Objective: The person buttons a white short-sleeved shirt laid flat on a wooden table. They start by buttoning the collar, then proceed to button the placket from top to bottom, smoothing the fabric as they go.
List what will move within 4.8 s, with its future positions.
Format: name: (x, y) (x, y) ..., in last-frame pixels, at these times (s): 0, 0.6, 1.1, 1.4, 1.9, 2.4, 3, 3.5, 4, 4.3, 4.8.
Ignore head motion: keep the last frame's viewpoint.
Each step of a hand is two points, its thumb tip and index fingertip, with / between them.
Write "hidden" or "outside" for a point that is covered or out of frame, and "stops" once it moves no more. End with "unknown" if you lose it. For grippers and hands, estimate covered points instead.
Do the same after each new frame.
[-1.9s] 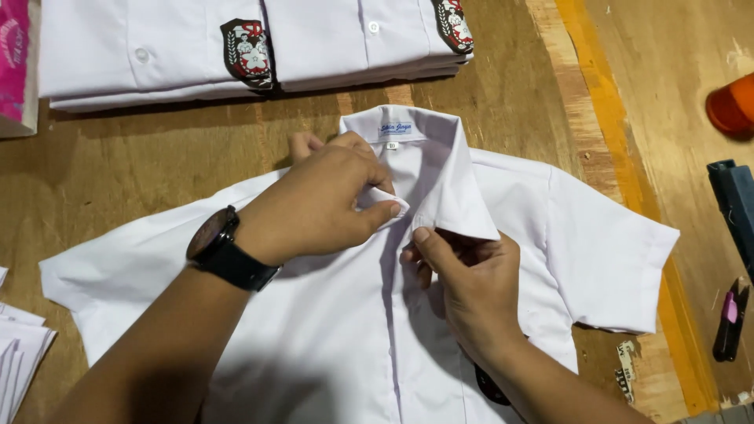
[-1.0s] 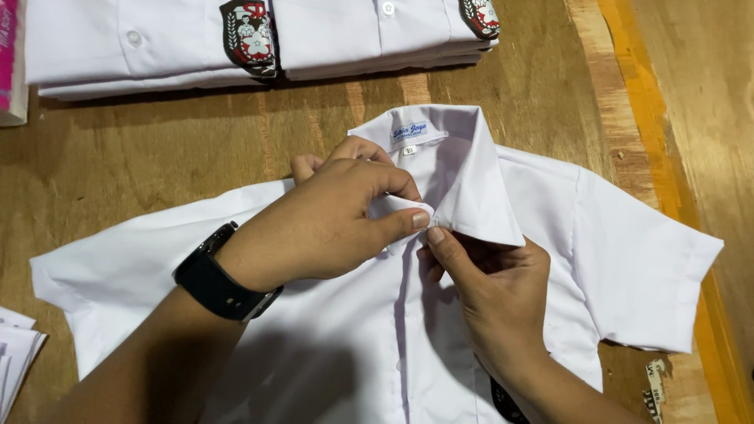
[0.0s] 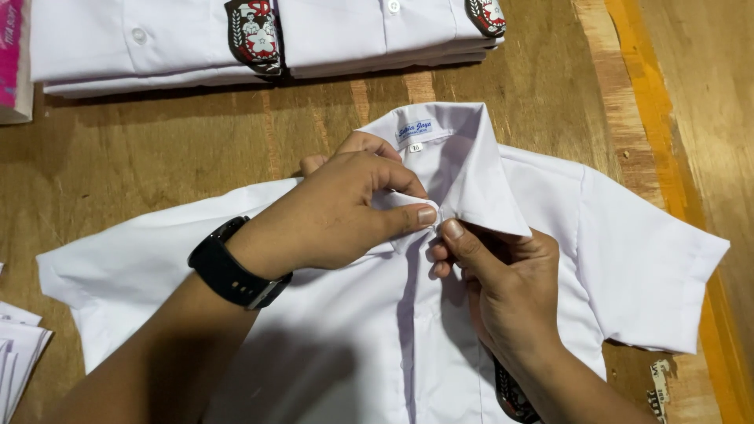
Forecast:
left hand: (435, 216)/(427, 222) (438, 216)/(433, 221) (440, 218)/(426, 217) (439, 216)/(432, 223) (441, 215)/(431, 225) (433, 212)/(433, 220) (436, 209)/(429, 216) (433, 211)/(431, 221) (427, 209)/(452, 192) (434, 231)/(502, 221) (442, 217)/(467, 160)
right hand: (446, 225)/(439, 230) (440, 228)/(437, 232) (468, 224)/(467, 233) (450, 224)/(447, 249) (447, 227)/(448, 239) (442, 226)/(442, 238) (443, 219)/(435, 226) (422, 228)/(438, 221) (433, 218)/(447, 229) (447, 227)/(454, 228) (448, 223)/(452, 218)

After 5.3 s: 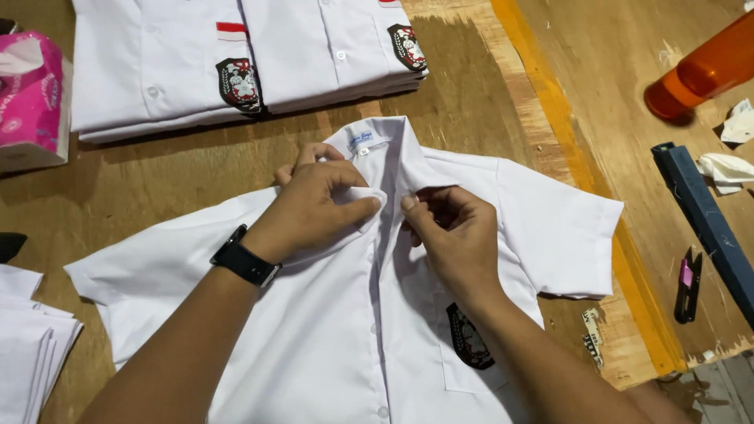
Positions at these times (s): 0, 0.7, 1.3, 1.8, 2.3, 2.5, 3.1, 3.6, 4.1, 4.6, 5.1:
left hand: (382, 201)/(371, 206) (388, 203)/(384, 207) (390, 199)/(383, 207) (389, 200)/(382, 209) (382, 203)/(385, 207) (378, 202)/(385, 206) (371, 201)/(387, 204) (388, 203)/(383, 192) (400, 200)/(398, 194) stops
right hand: (402, 202)/(406, 202) (385, 208)/(390, 210) (395, 202)/(397, 200) (395, 204)/(398, 203) (382, 214)/(392, 201) (376, 214)/(389, 205) (384, 197)/(395, 207) (400, 202)/(406, 195) (418, 192)/(409, 186) (418, 193)/(409, 188) (420, 196)/(416, 199)

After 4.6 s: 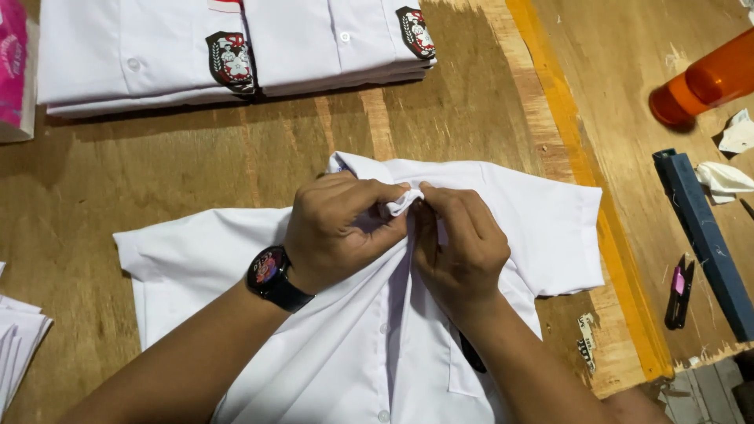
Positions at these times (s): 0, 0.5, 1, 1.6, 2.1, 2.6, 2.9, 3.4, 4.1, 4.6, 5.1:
white short-sleeved shirt: (391, 330) (389, 333) (388, 339) (386, 345) (389, 347) (390, 344) (393, 342) (391, 343) (391, 343) (395, 342) (398, 340)
left hand: (409, 206)/(402, 201) (405, 205)/(405, 196) (390, 222)/(407, 203) (398, 209)/(404, 213) (388, 198)/(398, 214) (382, 213)/(398, 216) (377, 218)/(387, 216) (375, 226)/(395, 212) (373, 224)/(391, 212) (404, 208)/(384, 222) (420, 218)/(393, 237)
right hand: (425, 195)/(416, 190) (425, 197)/(422, 201) (414, 211)/(421, 220) (429, 226)/(426, 217) (407, 228)/(408, 229) (403, 224)/(401, 224) (399, 227)/(394, 212) (410, 234)/(400, 229) (408, 230)/(397, 219) (404, 226)/(399, 211) (415, 221)/(402, 206)

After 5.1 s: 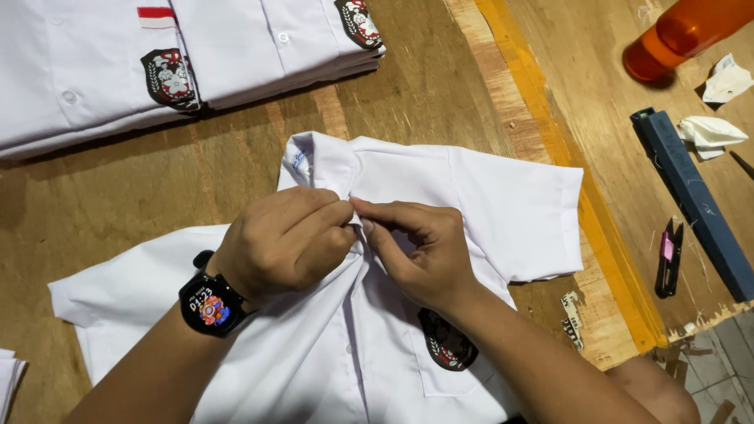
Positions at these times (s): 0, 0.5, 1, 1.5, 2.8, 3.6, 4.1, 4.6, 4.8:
white short-sleeved shirt: (353, 344) (356, 347) (350, 350) (347, 365) (351, 351) stops
left hand: (359, 217)/(338, 238) (366, 239)/(345, 259) (275, 203)/(254, 188) (339, 229)/(300, 213) (338, 222)/(337, 238) (344, 235)/(344, 236) (372, 261)/(354, 232) (344, 241)/(339, 242) (350, 241)/(349, 236)
right hand: (367, 218)/(351, 204) (365, 214)/(365, 204) (366, 214)/(375, 188) (357, 193)/(330, 148) (365, 235)/(363, 231) (367, 238)/(367, 239) stops

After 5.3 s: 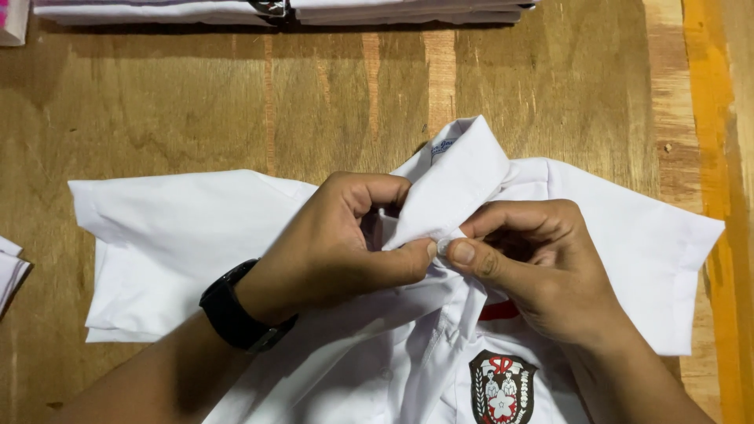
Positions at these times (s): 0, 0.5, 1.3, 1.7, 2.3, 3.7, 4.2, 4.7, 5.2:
white short-sleeved shirt: (403, 384) (385, 397) (380, 400) (383, 402) (364, 324) (364, 311) (364, 311) (373, 291) (375, 311)
left hand: (437, 249)/(438, 243) (481, 351)/(422, 290) (422, 283)/(385, 288) (365, 275)/(290, 273) (207, 70)/(133, 21) (392, 173)/(385, 88) outside outside outside
right hand: (449, 251)/(455, 254) (606, 248)/(531, 92) (511, 256)/(555, 275) (695, 228)/(640, 205) (731, 96)/(733, 74) outside outside outside outside

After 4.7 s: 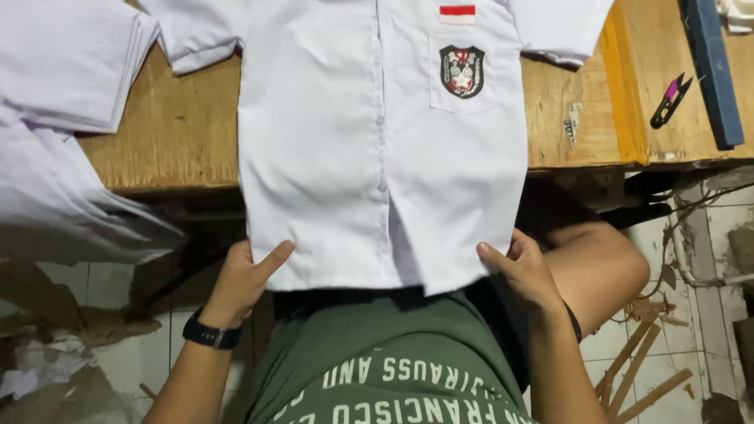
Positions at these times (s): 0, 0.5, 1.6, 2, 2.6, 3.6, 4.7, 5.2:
white short-sleeved shirt: (381, 77) (383, 81) (383, 81) (383, 81) (384, 86) (375, 64) (380, 54) (383, 51)
left hand: (291, 235)/(290, 243) (226, 164)/(202, 165) (357, 243)/(351, 246) (332, 213)/(327, 217) (364, 265)/(369, 255) (365, 93)/(374, 86) (371, 11)/(370, 15) (372, 2)/(376, 8)
right hand: (479, 242)/(482, 234) (417, 188)/(426, 161) (423, 229)/(428, 232) (411, 213)/(422, 227) (439, 270)/(438, 253) (410, 143)/(409, 135) (391, 17)/(395, 26) (393, 17)/(394, 26)

